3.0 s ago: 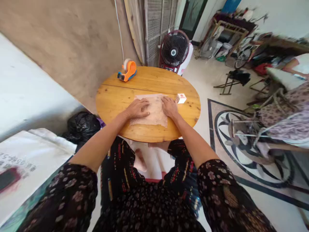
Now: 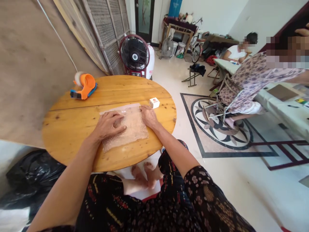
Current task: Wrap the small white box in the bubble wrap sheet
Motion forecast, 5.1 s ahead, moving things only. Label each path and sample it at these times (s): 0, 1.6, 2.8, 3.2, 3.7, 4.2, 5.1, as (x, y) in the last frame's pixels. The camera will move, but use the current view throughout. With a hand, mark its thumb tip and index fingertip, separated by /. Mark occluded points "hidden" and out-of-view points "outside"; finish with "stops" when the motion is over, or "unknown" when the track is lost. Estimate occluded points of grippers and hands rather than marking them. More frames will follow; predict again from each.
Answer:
small white box: (154, 102) (122, 125) (122, 122) stops
left hand: (125, 126)/(124, 118) (123, 127)/(124, 118) (113, 123)/(121, 114) (113, 124)/(121, 114) (113, 124)/(121, 112) (114, 124)/(120, 111) (120, 125)/(121, 119)
right hand: (143, 110)/(138, 109) (122, 127)/(118, 118) (128, 126)/(117, 117) (128, 126)/(116, 117) (128, 125)/(116, 116) (127, 125)/(120, 114) (128, 130)/(122, 116)

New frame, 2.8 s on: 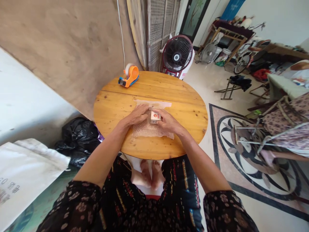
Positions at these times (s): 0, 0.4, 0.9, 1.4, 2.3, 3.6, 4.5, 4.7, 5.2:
left hand: (146, 116)/(154, 109) (145, 116)/(154, 110) (145, 117)/(154, 107) (146, 117)/(154, 107) (152, 119)/(153, 114) (151, 119)/(150, 119) (152, 117)/(150, 116) (152, 122)/(150, 118) (147, 117)/(150, 117)
right hand: (158, 122)/(151, 111) (158, 122)/(151, 111) (158, 122)/(151, 110) (158, 122)/(155, 109) (159, 127)/(157, 112) (162, 122)/(159, 123) (160, 116)/(162, 119) (160, 115)/(162, 120) (160, 114)/(160, 115)

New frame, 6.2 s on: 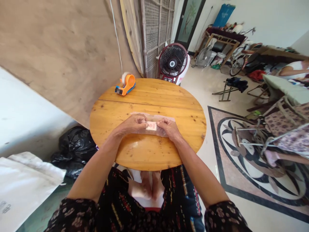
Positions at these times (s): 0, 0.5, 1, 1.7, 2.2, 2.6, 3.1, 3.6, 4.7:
left hand: (148, 125)/(144, 127) (149, 125)/(143, 127) (148, 126)/(143, 127) (148, 126)/(144, 126) (148, 127)/(145, 125) (149, 127)/(152, 126) (148, 126)/(152, 126) (148, 126)/(150, 128) (144, 129)/(141, 130)
right hand: (157, 122)/(162, 126) (158, 122)/(161, 126) (158, 122)/(162, 126) (159, 121)/(163, 126) (159, 122)/(162, 127) (160, 123)/(161, 127) (164, 120)/(163, 122) (160, 124)/(160, 130) (154, 131)/(151, 129)

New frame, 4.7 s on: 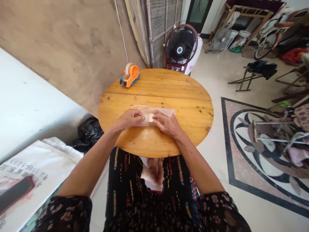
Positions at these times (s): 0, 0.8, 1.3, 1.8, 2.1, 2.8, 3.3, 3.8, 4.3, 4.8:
bubble wrap sheet: (152, 116) (150, 117) (151, 117) (153, 116) (151, 112) (153, 112) stops
left hand: (145, 119)/(142, 121) (139, 121)/(132, 118) (141, 124)/(136, 127) (144, 118)/(140, 114) (144, 119)/(142, 120) (147, 114)/(144, 117) (150, 114)/(146, 117) (151, 116)/(150, 118) (152, 120)/(154, 123) (152, 121)/(154, 125)

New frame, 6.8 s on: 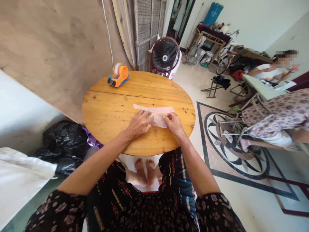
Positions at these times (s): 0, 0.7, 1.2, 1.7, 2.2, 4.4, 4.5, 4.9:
bubble wrap sheet: (157, 116) (158, 116) (154, 114) (153, 114) (151, 115) (151, 110) stops
left hand: (148, 124)/(154, 119) (148, 123)/(155, 118) (148, 122)/(155, 110) (147, 122)/(153, 106) (147, 122)/(149, 104) (147, 99)/(148, 98) (148, 100)/(149, 98) (150, 98)/(150, 95)
right hand: (164, 117)/(165, 119) (162, 115)/(163, 118) (157, 113)/(159, 116) (154, 120)/(152, 117) (151, 121)/(149, 110) (153, 121)/(150, 120) stops

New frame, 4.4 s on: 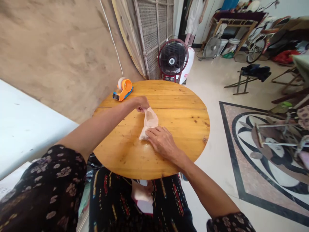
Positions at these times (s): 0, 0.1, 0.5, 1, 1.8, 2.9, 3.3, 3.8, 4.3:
left hand: (148, 110)/(148, 110) (149, 111)/(149, 109) (151, 109)/(150, 106) (146, 116)/(145, 112) (154, 111)/(152, 117) (151, 115)/(151, 117) (152, 113)/(151, 114) (149, 113)/(149, 116) (150, 115)/(150, 111)

